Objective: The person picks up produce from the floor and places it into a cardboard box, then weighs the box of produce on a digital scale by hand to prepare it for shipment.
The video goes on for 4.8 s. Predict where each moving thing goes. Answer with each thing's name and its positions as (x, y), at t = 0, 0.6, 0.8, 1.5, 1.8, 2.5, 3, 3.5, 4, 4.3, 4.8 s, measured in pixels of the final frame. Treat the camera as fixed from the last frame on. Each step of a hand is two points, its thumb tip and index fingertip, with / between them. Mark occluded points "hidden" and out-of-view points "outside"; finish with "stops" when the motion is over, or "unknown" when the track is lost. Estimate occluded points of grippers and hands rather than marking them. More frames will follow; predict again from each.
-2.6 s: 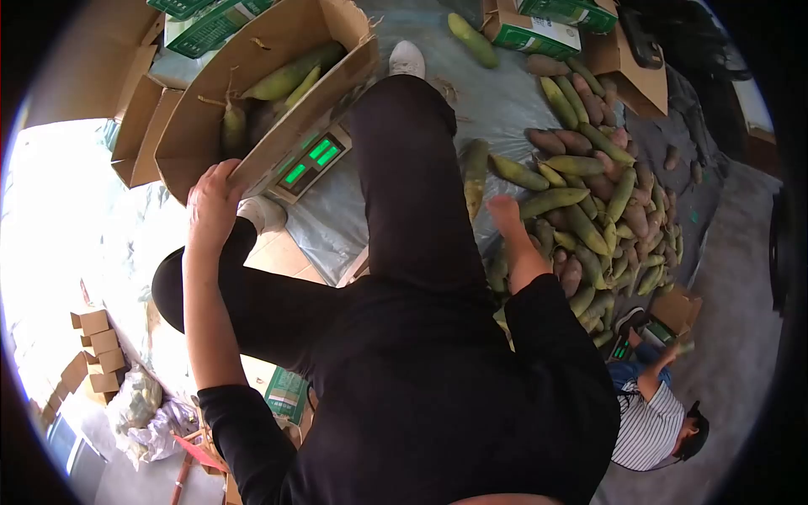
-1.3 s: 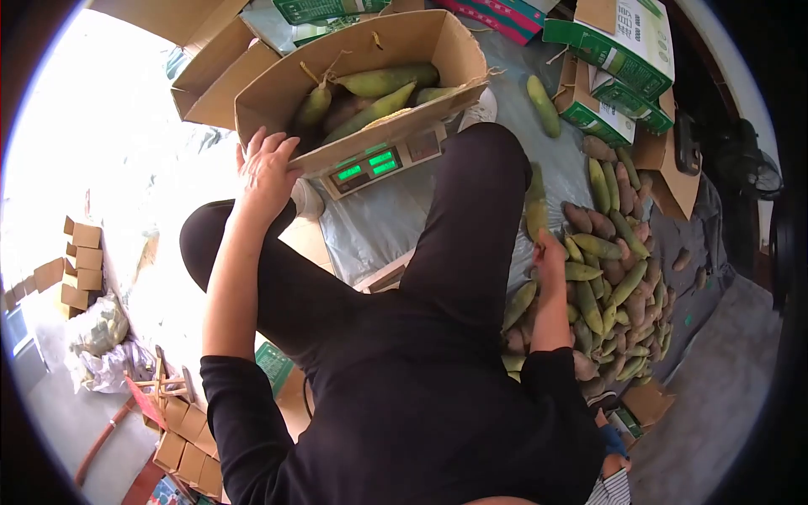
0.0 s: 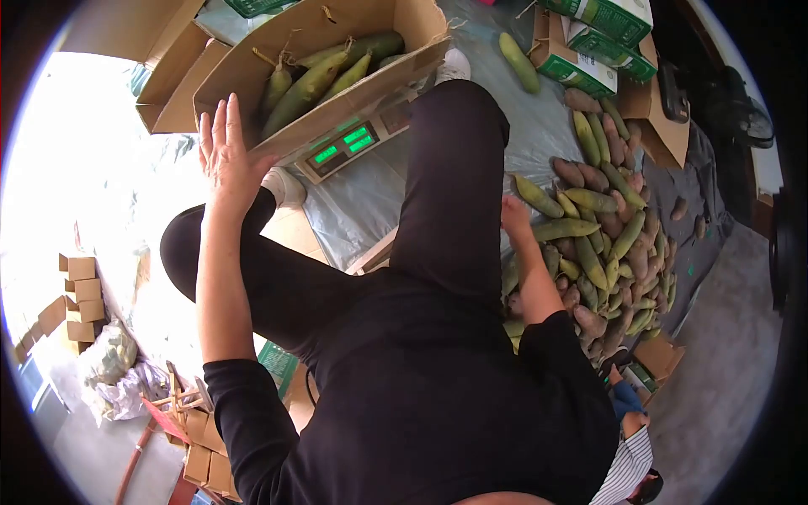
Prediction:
open cardboard box with rope handles: (322, 76) (322, 76) (318, 71) (319, 69) (294, 66) (157, 263) (238, 308) (228, 324) (226, 337) (251, 351) (335, 461)
green and white printed cardboard box: hidden hidden hidden hidden hidden hidden hidden hidden (653, 353) (653, 353) (643, 309)
left hand: (268, 156)/(235, 97) (268, 149)/(229, 95) (244, 131)/(191, 103) (226, 127)/(221, 144) (204, 135)/(204, 147) (171, 326)/(176, 328) (234, 367)/(230, 372) (268, 303)/(258, 292) (260, 323)/(261, 323) (279, 347)/(276, 350) (179, 275)/(175, 264)
right hand: (496, 202)/(492, 199) (490, 202)/(486, 201) (511, 132)/(505, 132) (416, 13)/(435, 13) outside (176, 188)/(177, 176) (178, 184)/(183, 175) (388, 51)/(388, 52) (508, 45)/(503, 46) (527, 101)/(524, 97) (667, 268)/(712, 271)

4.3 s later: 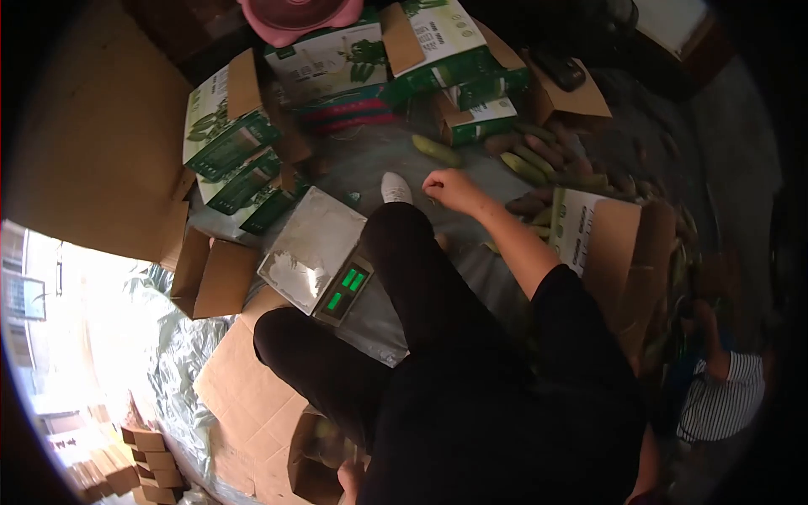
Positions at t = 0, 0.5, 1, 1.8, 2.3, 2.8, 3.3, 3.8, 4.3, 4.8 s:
open cardboard box with rope handles: (323, 457) (346, 444) (346, 444) hidden hidden hidden hidden hidden hidden hidden
green and white printed cardboard box: (609, 265) (604, 263) (625, 273) (615, 279) (589, 189) (297, 179) (291, 235) stops
brownish radish: (441, 241) (441, 241) (441, 241) (441, 241) (441, 241) (441, 241) (441, 241) (441, 241) (418, 253) hidden
left hand: (353, 458)/(352, 462) (248, 403)/(244, 397) (251, 358)/(251, 349) (244, 335)/(245, 324) (244, 325)/(244, 311) (257, 314)/(255, 296) (287, 315)/(276, 291) (299, 294)/(280, 264) (292, 280)/(286, 276) (291, 285)/(285, 278)
right hand: (428, 190)/(426, 188) (600, 214)/(631, 177) (650, 260)/(685, 243) (651, 287)/(660, 295) (608, 193)/(609, 183) (349, 177)/(342, 171) (317, 240)/(315, 234) (429, 173)/(428, 166) (420, 252)/(421, 248) (434, 263)/(428, 256)

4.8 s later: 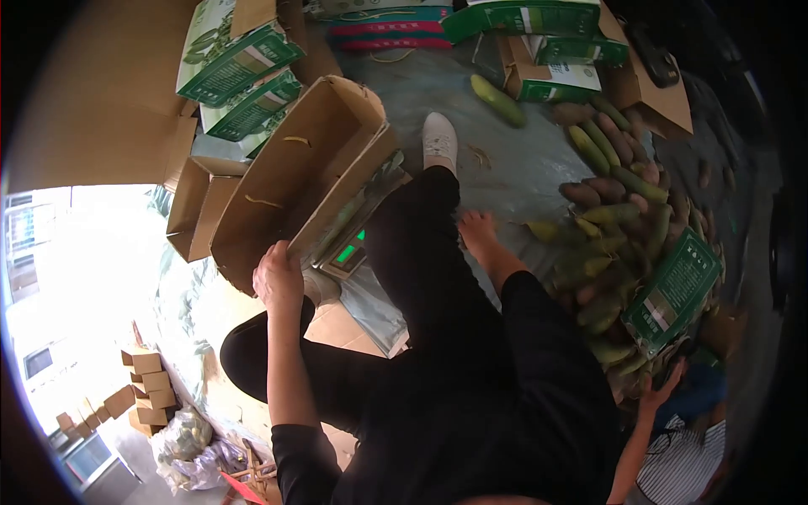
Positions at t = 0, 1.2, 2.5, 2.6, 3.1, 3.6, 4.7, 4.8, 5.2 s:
green and white printed cardboard box: (307, 183) (291, 209) (307, 196) (306, 196) (296, 197) (295, 198) (307, 200) stops
brownish radish: hidden (260, 189) hidden hidden (348, 159) stops
dark green radish: hidden hidden hidden hidden (571, 267) (430, 97) hidden hidden hidden
small yellow-green radish: hidden hidden hidden hidden hidden hidden (596, 251) (596, 270) (575, 310)
right hand: (467, 235)/(462, 225) (287, 218)/(266, 178) (608, 288)/(619, 277) (604, 299)/(615, 291) (578, 274)/(588, 258) (429, 166)/(439, 115) (583, 249)/(591, 239) (594, 274)/(603, 264) (578, 309)/(586, 297)

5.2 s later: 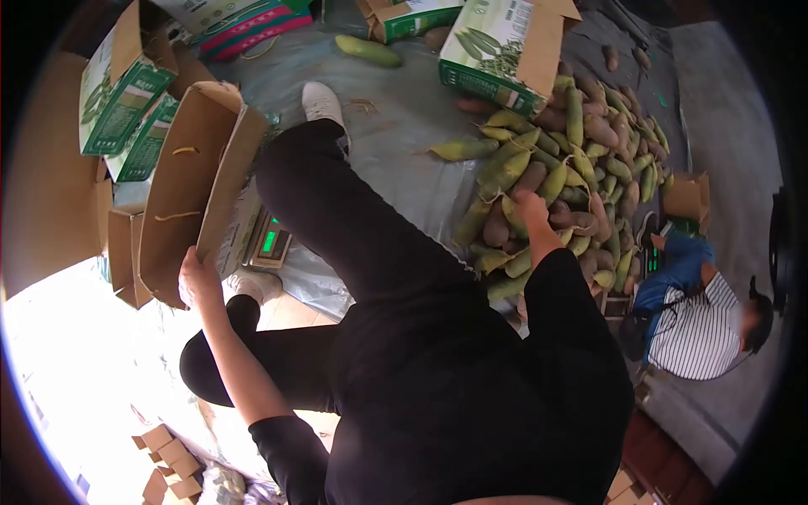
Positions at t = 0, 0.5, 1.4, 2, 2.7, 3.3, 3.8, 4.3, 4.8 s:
green and white printed cardboard box: (202, 192) (201, 191) (187, 202) (198, 193) (205, 192) (191, 196) (188, 204) (195, 199) (201, 192)
small yellow-green radish: (513, 213) (490, 205) (313, 57) hidden hidden hidden hidden hidden hidden
long green radish: hidden hidden hidden hidden (490, 258) (493, 253) (412, 105) (212, 148) (225, 165)
right hand: (514, 210)/(519, 197) (498, 203)/(501, 201) (304, 32)/(296, 36) (282, 87)/(280, 71) (476, 241)/(489, 239) (481, 248)/(482, 242) (433, 110)/(426, 84) (216, 95)/(214, 69) (447, 173)/(448, 167)

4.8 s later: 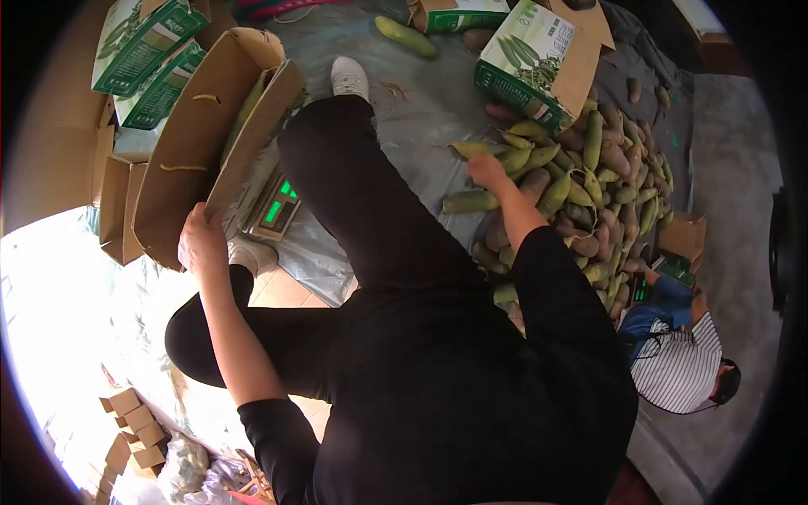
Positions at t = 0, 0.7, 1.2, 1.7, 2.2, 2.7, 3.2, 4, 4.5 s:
green and white printed cardboard box: (217, 145) (214, 142) (204, 148) (197, 153) (199, 152) (217, 144) (215, 146) (206, 152) (197, 159)
thick green radish: (470, 201) (471, 201) (464, 187) (402, 21) (245, 119) stops
tapered green radish: (546, 250) (546, 250) (546, 250) (546, 250) (546, 250) (546, 250) (533, 251) (498, 246) (424, 89)
left hand: (214, 215)/(204, 207) (213, 220)/(206, 211) (211, 221)/(212, 216) (208, 220)/(209, 220) (206, 218)/(205, 217) (215, 215)/(206, 209) (213, 214)/(198, 203) (215, 220)/(208, 216) (213, 226)/(214, 225)
right hand: (466, 172)/(468, 166) (471, 193)/(471, 202) (448, 199)/(463, 189) (359, 37)/(375, 4) (271, 85)/(267, 71) (427, 200)/(427, 191) (518, 233)/(520, 224) (513, 264)/(517, 235) (450, 116)/(451, 70)

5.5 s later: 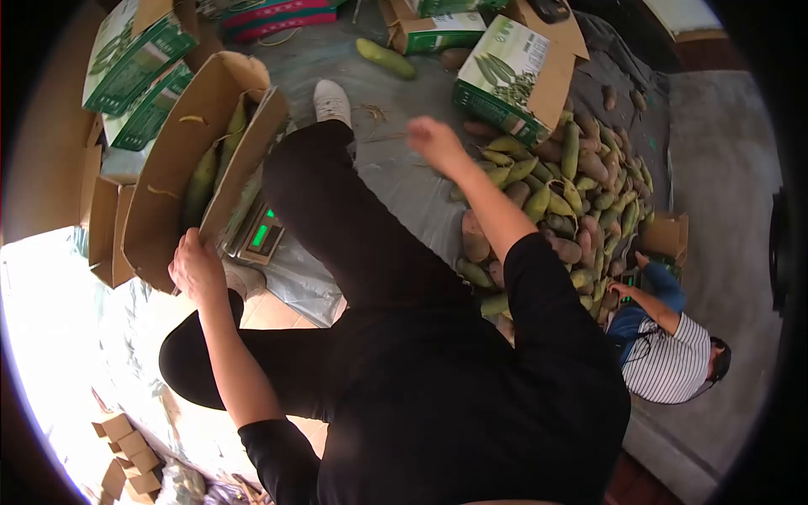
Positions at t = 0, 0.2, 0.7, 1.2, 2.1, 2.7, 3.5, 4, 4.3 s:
green and white printed cardboard box: (205, 170) (205, 169) (205, 168) (206, 167) (191, 179) (190, 182) (198, 177) (208, 171) (208, 167)
plump green radish: hidden hidden (522, 232) (521, 223) (477, 187) (251, 47) (233, 156) stops
left hand: (207, 240)/(198, 236) (208, 239)/(198, 236) (208, 236)/(197, 235) (208, 239)/(198, 236) (205, 244)/(205, 246) (202, 247)/(204, 246) (210, 243)/(202, 239) (215, 242)/(202, 224) (190, 261)/(174, 235)
right hand: (409, 143)/(410, 128) (449, 215)/(450, 212) (523, 222)/(539, 219) (531, 201)/(552, 193) (496, 179)/(502, 157) (212, 71)/(182, 22) (452, 219)/(447, 211) (449, 243)/(449, 240) (458, 229)/(456, 227)

